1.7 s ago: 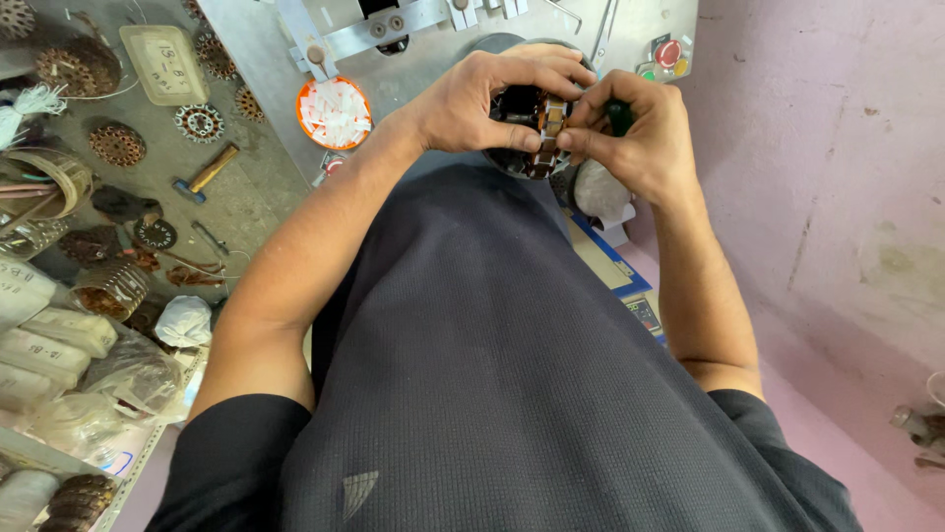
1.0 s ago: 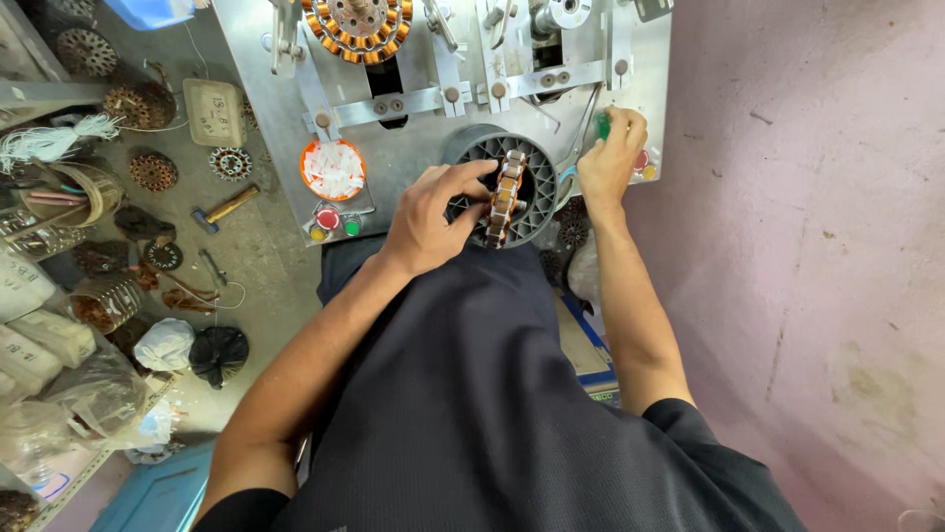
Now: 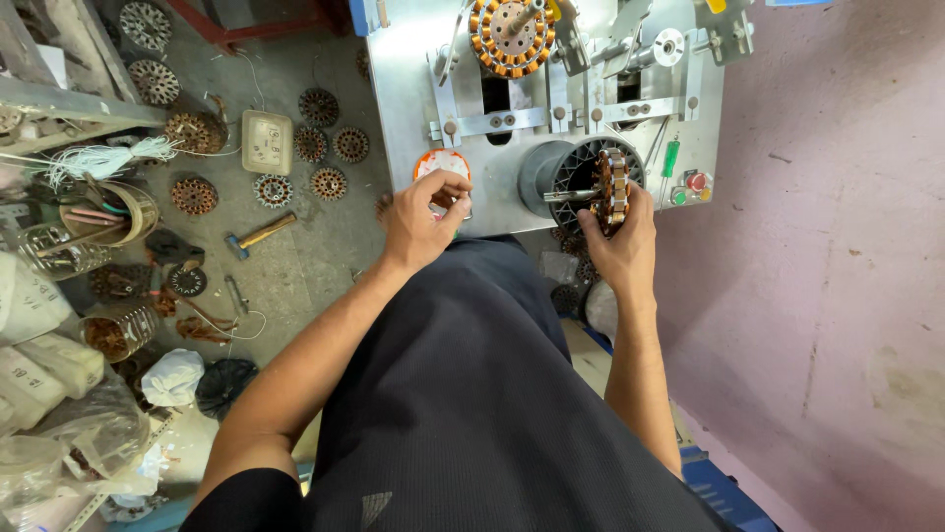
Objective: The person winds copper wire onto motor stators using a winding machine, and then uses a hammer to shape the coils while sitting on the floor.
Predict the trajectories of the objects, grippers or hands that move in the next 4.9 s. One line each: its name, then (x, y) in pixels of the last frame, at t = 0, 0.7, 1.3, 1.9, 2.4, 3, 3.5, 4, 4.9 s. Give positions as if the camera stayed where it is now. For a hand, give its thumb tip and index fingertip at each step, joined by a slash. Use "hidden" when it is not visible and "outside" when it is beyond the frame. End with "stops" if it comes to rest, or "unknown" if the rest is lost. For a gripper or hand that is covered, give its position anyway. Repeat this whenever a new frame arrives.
copper-wound stator: (611, 188) (590, 183) (577, 222) (488, 311) (472, 322) (485, 301) (482, 297) (427, 326) (357, 436)
left hand: (467, 200)/(468, 186) (574, 232)/(548, 179) (607, 280)/(599, 218) (499, 338)/(443, 297) (480, 341)/(475, 310) (495, 320)/(488, 293) (487, 306)/(480, 288) (402, 324)/(404, 291) (407, 417)/(313, 466)
right hand: (583, 213)/(622, 180) (611, 201)/(588, 170) (602, 248)/(550, 196) (537, 286)/(475, 270) (483, 274)/(462, 305) (475, 232)/(447, 277) (473, 230)/(455, 291) (451, 279)/(451, 331) (336, 420)/(314, 423)

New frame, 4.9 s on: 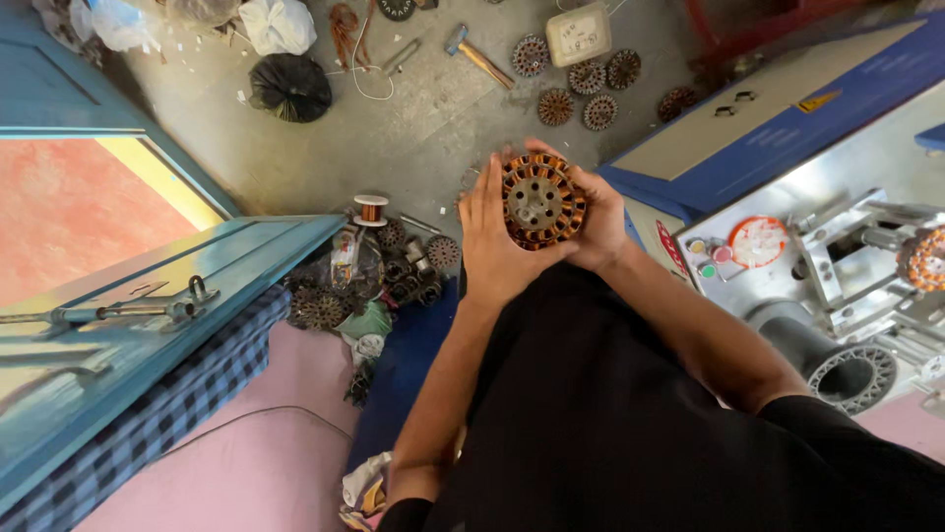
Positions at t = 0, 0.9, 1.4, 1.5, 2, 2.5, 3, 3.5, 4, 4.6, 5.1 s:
copper-wound stator: (542, 199) (483, 199) (481, 196) (482, 197) (511, 196) (510, 161) (517, 151) (514, 150) (517, 153) (519, 156) (519, 160)
blue-headed hammer with wooden handle: (478, 58) (478, 58) (478, 58) (478, 58) (478, 58) (478, 58) (478, 58) (545, 128) (585, 126) (599, 127) (619, 144)
short grey metal pipe: (400, 58) (458, 83) (490, 97) (493, 101) (508, 129) hidden hidden hidden hidden hidden hidden
left hand: (574, 248)/(491, 162) (501, 215)/(459, 187) (499, 211)/(456, 178) (499, 213)/(457, 176) (514, 196)/(493, 173) (489, 146)/(503, 144) (523, 178)/(494, 128) (525, 175)/(508, 130) (526, 179)/(507, 131) stops
right hand: (577, 166)/(531, 145) (458, 141)/(455, 124) (502, 114)/(491, 108) unknown

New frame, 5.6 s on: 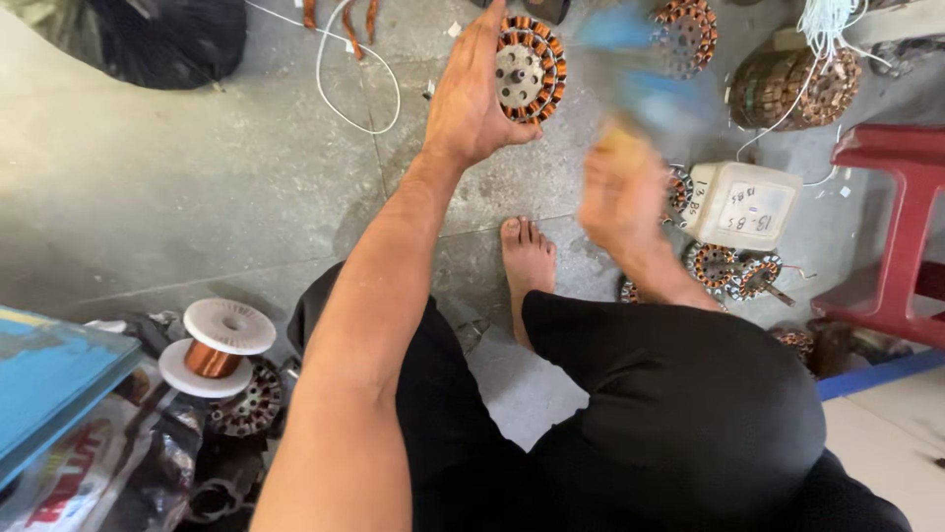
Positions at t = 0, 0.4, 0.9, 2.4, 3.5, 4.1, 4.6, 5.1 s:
copper-wound stator: (521, 71) (527, 73) (523, 74) (517, 95) (471, 31) outside outside outside
blue-headed hammer with wooden handle: (638, 126) (680, 85) (622, 115) (574, 134) (541, 57) (553, 16) outside outside
left hand: (534, 141)/(493, 11) (532, 140)/(504, 4) (537, 144)/(521, 74) (524, 105)/(511, 98) (498, 85)/outside (471, 41)/outside (483, 36)/outside (561, 55)/outside
right hand: (567, 149)/(586, 145) (661, 156)/(652, 142) (615, 150)/(627, 169) (556, 169)/(579, 151) (503, 123)/(506, 131) (501, 89)/(501, 101) (511, 57)/(518, 89) (622, 81)/(643, 92)

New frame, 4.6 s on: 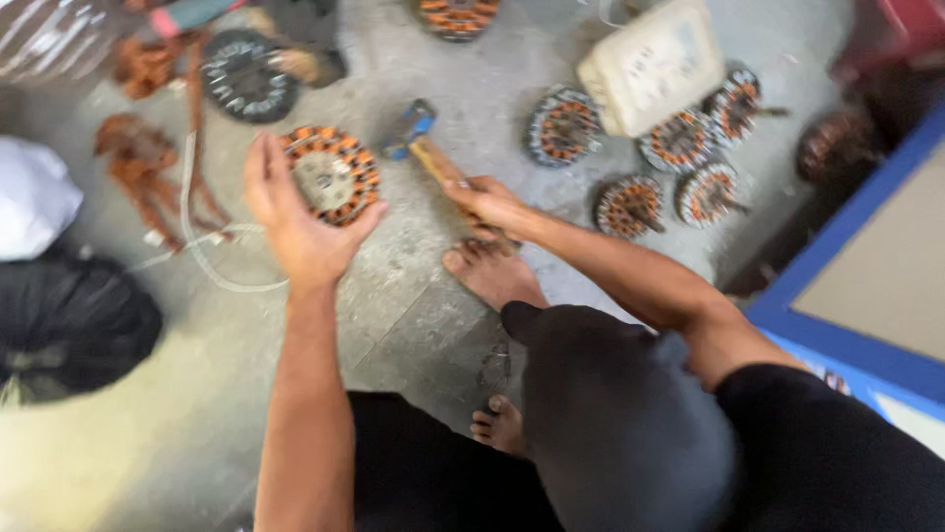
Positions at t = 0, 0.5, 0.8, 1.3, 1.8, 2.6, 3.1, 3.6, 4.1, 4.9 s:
copper-wound stator: (328, 177) (416, 180) (462, 171) (472, 180) (460, 194) (452, 192) (453, 186) (438, 179) (456, 185) (389, 229)
blue-headed hammer with wooden handle: (440, 163) (474, 259) (526, 274) (558, 318) (469, 256) (495, 254) (487, 263) (478, 253) (554, 204) (427, 378)
left hand: (383, 207)/(271, 141) (464, 222)/(374, 112) (491, 218)/(423, 107) (505, 222)/(435, 117) (500, 224)/(421, 119) (499, 221)/(410, 113) (496, 232)/(409, 119) (486, 227)/(389, 111) (483, 226)/(422, 116) (307, 189)/(422, 187)
right hand: (446, 181)/(462, 208) (518, 272)/(556, 266) (560, 291)/(598, 272) (558, 293)/(582, 290) (510, 256)/(548, 253) (531, 252)/(569, 249) (527, 265)/(563, 264) (526, 262)/(562, 260) (563, 221)/(586, 224) (422, 351)/(380, 363)

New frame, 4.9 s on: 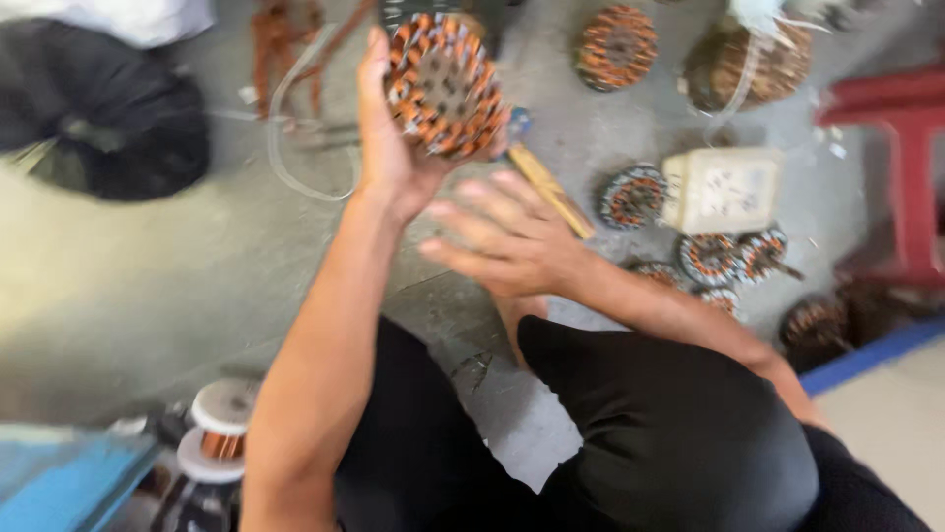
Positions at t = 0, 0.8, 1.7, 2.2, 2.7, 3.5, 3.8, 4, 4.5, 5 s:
copper-wound stator: (443, 86) (475, 121) (544, 80) (549, 65) (554, 51) stops
blue-headed hammer with wooden handle: (540, 177) (540, 177) (540, 177) (540, 177) (540, 177) (506, 123) (487, 78) outside stops
short grey metal pipe: (328, 136) (328, 136) (350, 142) (354, 159) (344, 167) (382, 63) hidden hidden hidden hidden
left hand: (364, 44)/(468, 55) (401, 181)/(392, 179) (384, 207)/(357, 185) (372, 215)/(344, 191) (350, 219)/(339, 176) (336, 182)/(314, 144) (363, 242)/(278, 215) (431, 275)/(386, 235) (714, 531)/(610, 389) unknown
right hand: (468, 242)/(436, 236) (461, 167)/(452, 91) (528, 111)/(549, 65) unknown

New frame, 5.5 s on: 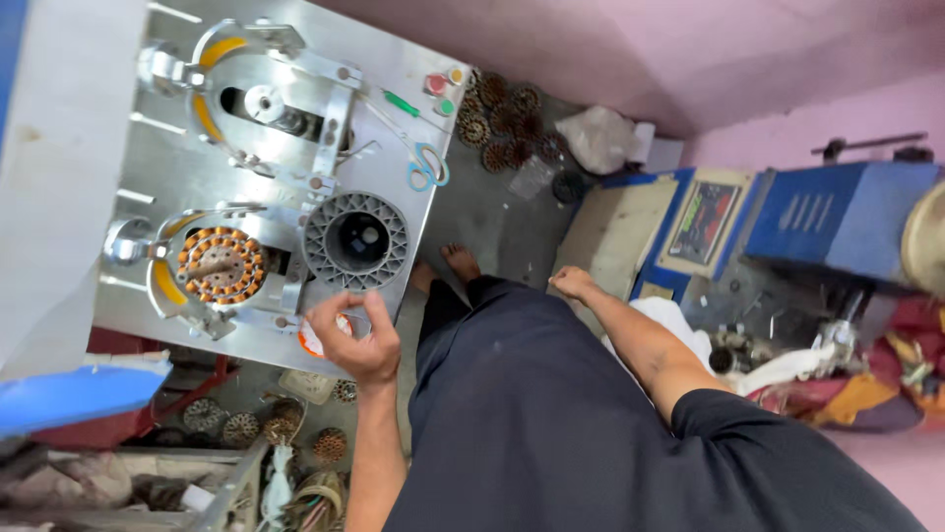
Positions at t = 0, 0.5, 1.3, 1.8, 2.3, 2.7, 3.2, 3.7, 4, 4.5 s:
partly wound stator with shaft: hidden (609, 34) (521, 111) (558, 102) outside (705, 168) (570, 259) (558, 205) (573, 229) (564, 223)
left hand: (371, 295)/(349, 297) (488, 144)/(460, 135) (483, 151)/(464, 142) (477, 165)/(455, 156) (551, 154)/(510, 130) (467, 228)/(436, 211) (469, 233)/(464, 211) (269, 239)/(239, 250) (201, 244)/(209, 236) (332, 249)/(290, 236)
right hand: (543, 277)/(549, 279) (591, 242)/(587, 244) (521, 123)/(529, 131) (548, 160)/(543, 165) (722, 119)/(704, 135) (720, 184)/(712, 198) (642, 252)/(642, 293) (589, 176)/(596, 202) (604, 171)/(625, 224) (390, 179)/(397, 188)

